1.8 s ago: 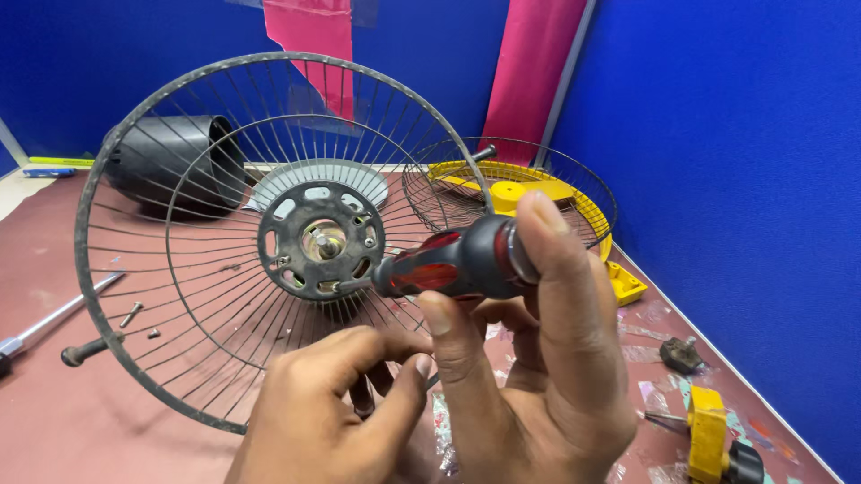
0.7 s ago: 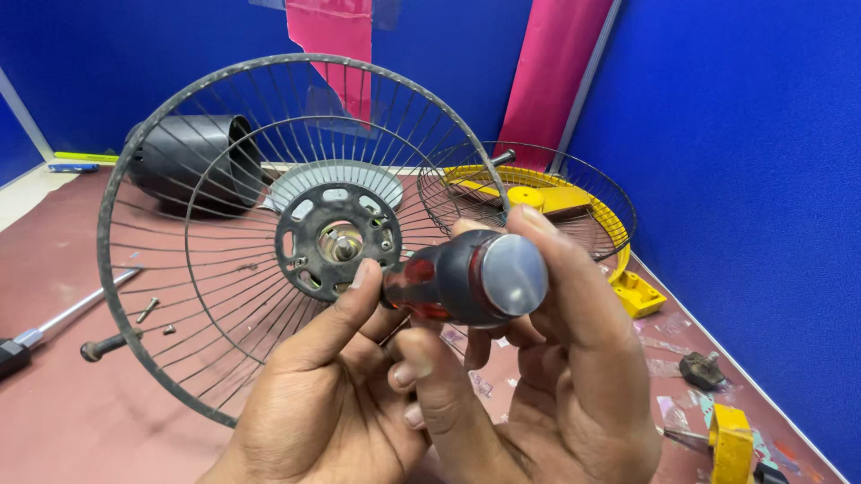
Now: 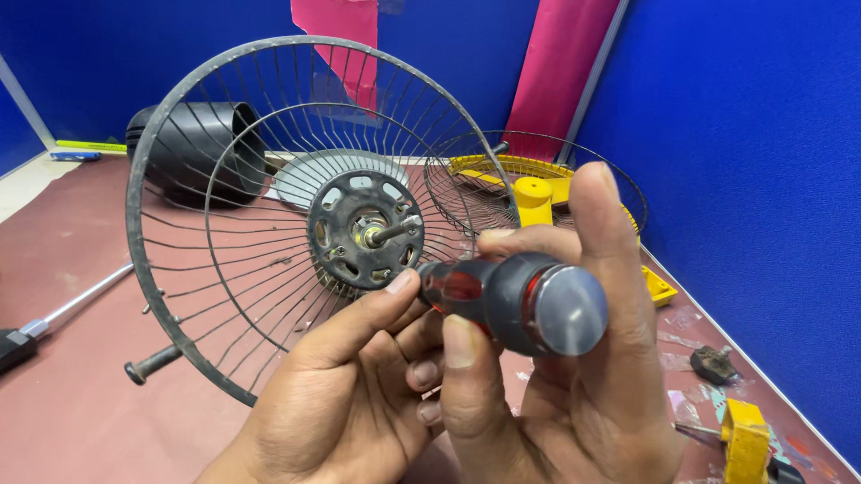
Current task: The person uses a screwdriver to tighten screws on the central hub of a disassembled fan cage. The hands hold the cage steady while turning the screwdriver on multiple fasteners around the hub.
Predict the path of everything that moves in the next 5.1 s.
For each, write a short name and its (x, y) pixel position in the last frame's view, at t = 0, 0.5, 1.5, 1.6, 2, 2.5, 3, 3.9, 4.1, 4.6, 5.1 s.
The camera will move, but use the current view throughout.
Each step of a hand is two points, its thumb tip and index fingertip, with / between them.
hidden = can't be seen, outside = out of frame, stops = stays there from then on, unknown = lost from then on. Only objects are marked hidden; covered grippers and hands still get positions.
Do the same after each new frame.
red and black screwdriver: (495, 296) (512, 291) (509, 284) (504, 295) (514, 294) (525, 313) (525, 322) (538, 340) stops
left hand: (395, 274)/(459, 282) (388, 253)/(455, 287) (393, 271)/(415, 285) (393, 272)/(411, 285) (393, 270)/(441, 298) (410, 284)/(443, 295) (417, 289)/(458, 304) (423, 289)/(479, 310) (421, 289)/(476, 309) (423, 286)/(473, 321) (422, 287)/(476, 317)
right hand: (444, 318)/(610, 184) (460, 313)/(609, 242) (505, 336)/(597, 213) (461, 315)/(575, 199) (461, 325)/(598, 234) (467, 312)/(589, 236) (471, 316)/(602, 207) (490, 326)/(596, 271) (489, 327)/(593, 269) (487, 326)/(595, 269) (482, 325)/(593, 269)

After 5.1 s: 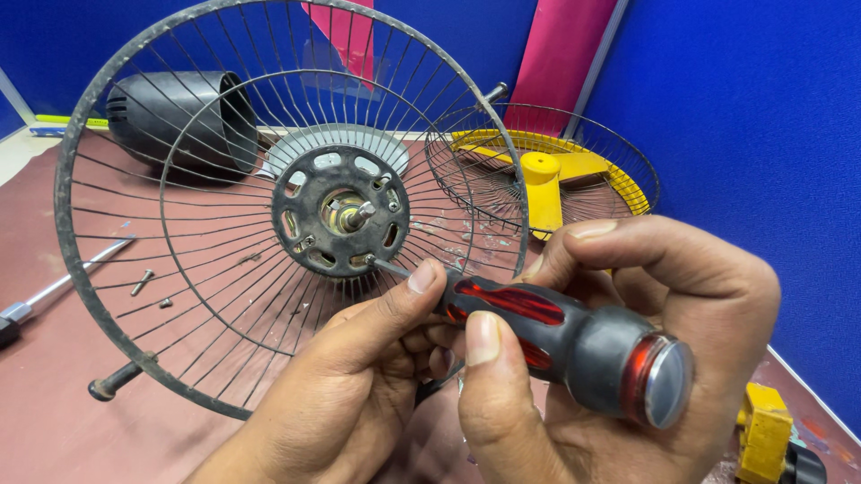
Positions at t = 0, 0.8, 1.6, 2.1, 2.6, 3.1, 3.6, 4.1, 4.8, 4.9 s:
red and black screwdriver: (549, 333) (545, 308) (510, 297) (517, 275) (534, 258) (512, 238) (497, 280) (504, 293) (496, 271) (494, 282)
left hand: (420, 271)/(479, 305) (407, 281)/(471, 301) (389, 250)/(465, 291) (399, 262)/(452, 277) (413, 259)/(472, 274) (414, 255)/(460, 273) (398, 258)/(458, 284) (400, 255)/(447, 278) (393, 248)/(438, 267) (391, 266)/(449, 282)
right hand: (486, 317)/(619, 253) (468, 321)/(646, 274) (450, 316)/(657, 194) (491, 307)/(661, 232) (501, 292)/(656, 196) (524, 285)/(653, 167) (472, 329)/(580, 244) (487, 335)/(637, 268) (511, 322)/(610, 202) (470, 335)/(586, 219)

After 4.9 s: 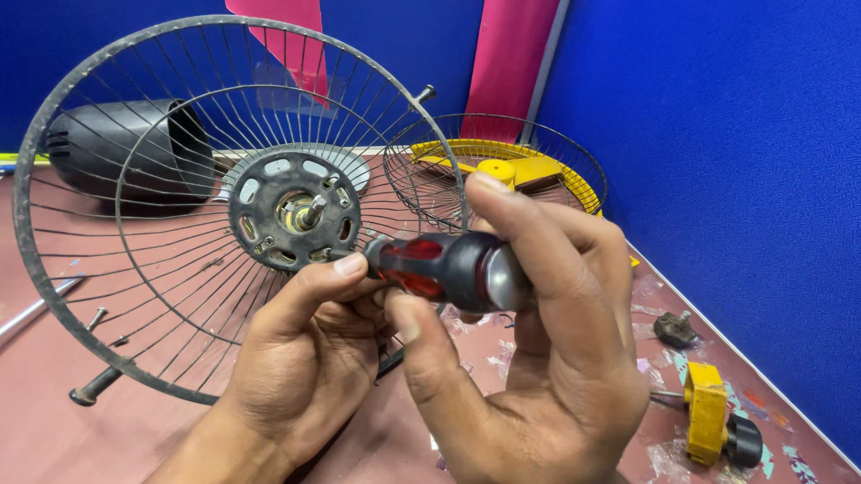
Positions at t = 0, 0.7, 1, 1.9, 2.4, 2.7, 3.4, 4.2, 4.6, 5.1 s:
red and black screwdriver: (437, 266) (426, 278) (423, 269) (424, 283) (423, 272) (438, 281) (437, 284) (439, 282) (440, 298) (425, 311)
left hand: (345, 262)/(403, 273) (340, 272)/(393, 276) (334, 235)/(383, 266) (343, 262)/(386, 274) (341, 241)/(397, 272) (347, 246)/(403, 280) (347, 245)/(398, 283) (344, 256)/(397, 279) (353, 266)/(406, 288) (346, 261)/(395, 284)
right hand: (411, 311)/(497, 196) (393, 326)/(520, 223) (419, 308)/(495, 221) (394, 333)/(459, 220) (392, 312)/(498, 208) (389, 314)/(494, 234) (388, 323)/(503, 199) (400, 323)/(523, 230) (391, 313)/(525, 245) (380, 343)/(504, 281)

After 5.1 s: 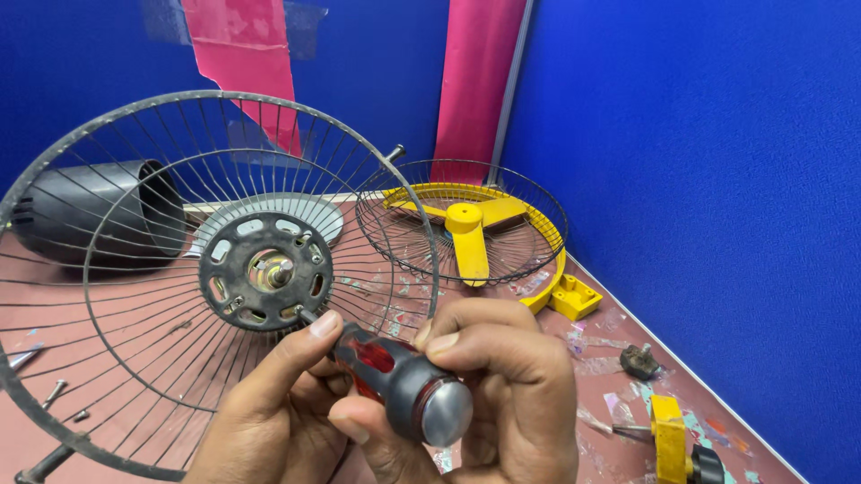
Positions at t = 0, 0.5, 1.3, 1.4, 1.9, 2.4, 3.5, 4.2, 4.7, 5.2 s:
red and black screwdriver: (390, 372) (389, 376) (392, 345) (381, 349) (376, 362) (366, 366) (372, 365) (363, 370) stops
left hand: (317, 323)/(365, 342) (321, 329)/(364, 348) (309, 324)/(361, 340) (306, 315)/(354, 336) (296, 328)/(357, 341) (296, 326)/(342, 343) (298, 328)/(346, 341) (281, 317)/(346, 361) (300, 326)/(352, 344) (299, 313)/(357, 345)
right hand: (341, 414)/(452, 348) (344, 417)/(451, 356) (371, 387)/(459, 312) (360, 406)/(439, 343) (331, 417)/(447, 349) (326, 436)/(430, 354) (362, 406)/(416, 336) (337, 416)/(421, 326) (343, 424)/(410, 340) (336, 426)/(417, 343)

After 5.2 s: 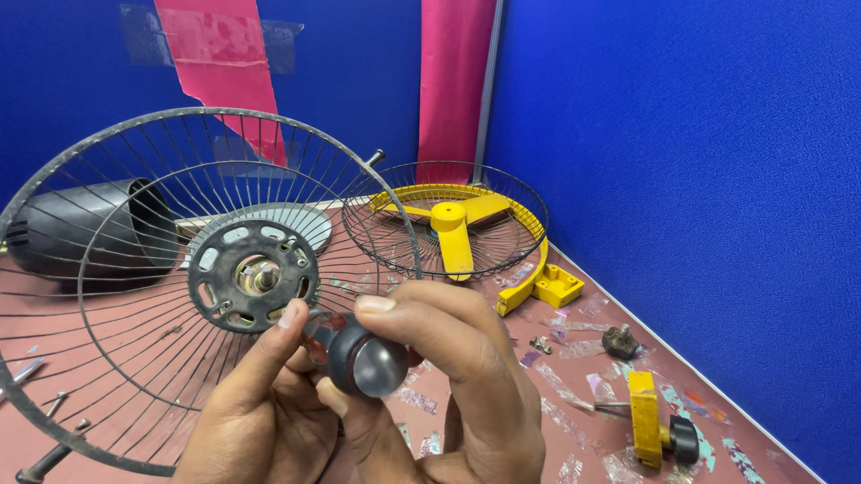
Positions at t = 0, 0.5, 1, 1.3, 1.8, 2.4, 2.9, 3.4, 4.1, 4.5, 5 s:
red and black screwdriver: (348, 350) (339, 346) (350, 334) (340, 346) (346, 344) (349, 339) (341, 350) (339, 329) (343, 337) (343, 332) (348, 325)
gray wire fan cage with motor hub: (254, 276) (251, 273) (246, 276) (247, 276) (247, 277) (244, 279) (244, 278) (245, 275) (238, 283) (240, 274) (240, 274)
left hand: (286, 303)/(343, 330) (292, 315)/(348, 338) (283, 302)/(346, 315) (282, 314)/(331, 331) (281, 316)/(338, 335) (287, 315)/(342, 327) (286, 311)/(350, 332) (280, 304)/(324, 318) (281, 312)/(336, 329) (278, 316)/(327, 330) (280, 308)/(327, 332)
right hand: (313, 387)/(378, 306) (310, 376)/(360, 303) (312, 378)/(385, 308) (323, 379)/(362, 323) (320, 380)/(385, 310) (309, 378)/(393, 302) (283, 401)/(363, 286) (325, 380)/(359, 298) (326, 377)/(354, 294) (320, 388)/(366, 292) (313, 363)/(397, 284)

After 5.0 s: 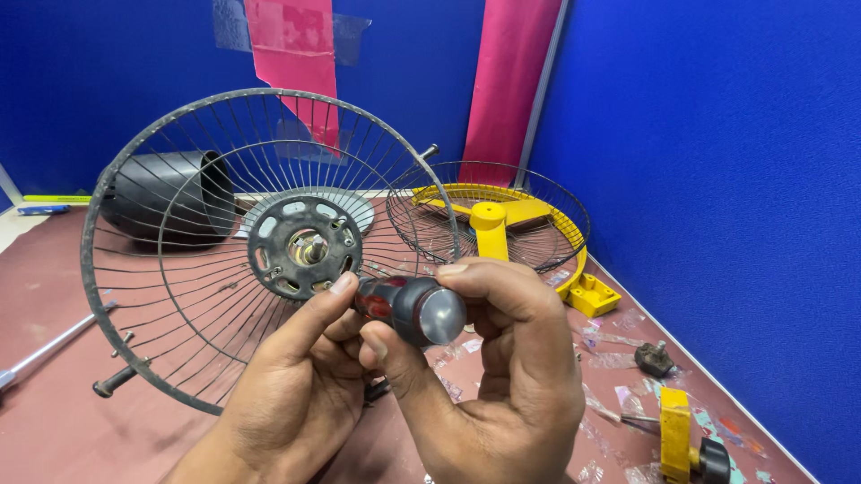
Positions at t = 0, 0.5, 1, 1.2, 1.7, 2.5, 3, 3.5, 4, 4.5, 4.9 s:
red and black screwdriver: (402, 304) (395, 324) (385, 320) (389, 315) (399, 324) (402, 309) (390, 329) (384, 323) (394, 329) (399, 310) (406, 313)
left hand: (336, 283)/(376, 310) (334, 289)/(387, 315) (334, 292)/(381, 320) (328, 291)/(374, 311) (339, 298)/(382, 315) (341, 281)/(375, 307) (332, 286)/(379, 297) (322, 299)/(371, 317) (339, 291)/(389, 315) (336, 290)/(379, 307) (337, 281)/(370, 303)
right hand: (374, 331)/(460, 266) (345, 359)/(412, 268) (370, 361)/(413, 278) (350, 352)/(432, 264) (343, 361)/(423, 260) (376, 329)/(441, 238) (344, 358)/(408, 262) (352, 356)/(429, 275) (352, 361)/(445, 298) (356, 350)/(431, 244) (367, 331)/(446, 276)

